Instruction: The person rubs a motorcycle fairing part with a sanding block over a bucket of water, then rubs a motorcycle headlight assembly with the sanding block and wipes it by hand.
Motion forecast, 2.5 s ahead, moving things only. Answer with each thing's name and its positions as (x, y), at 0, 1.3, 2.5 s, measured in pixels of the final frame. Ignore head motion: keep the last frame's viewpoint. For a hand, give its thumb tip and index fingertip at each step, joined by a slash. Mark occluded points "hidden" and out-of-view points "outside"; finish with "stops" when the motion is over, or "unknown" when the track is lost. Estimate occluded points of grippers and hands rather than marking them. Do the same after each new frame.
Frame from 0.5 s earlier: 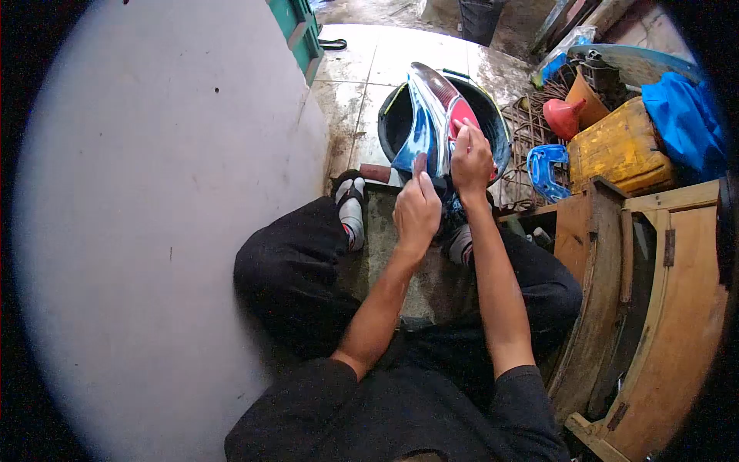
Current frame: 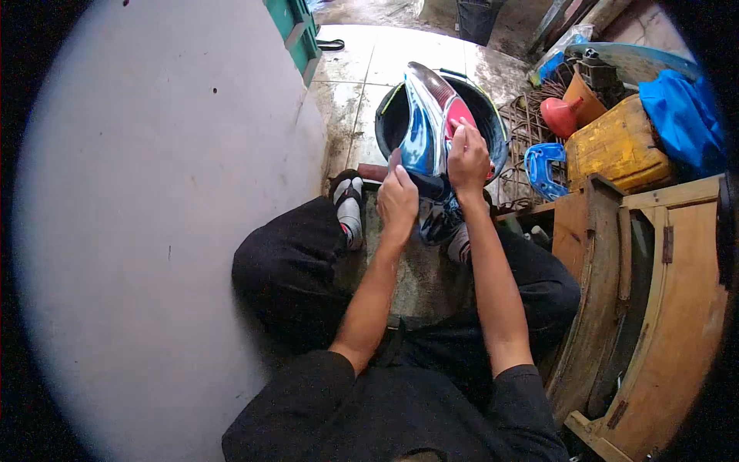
brown sanding block: (395, 159) (410, 158) (420, 153)
left hand: (403, 166)/(398, 163) (408, 167)/(406, 161) (418, 161)/(417, 151)

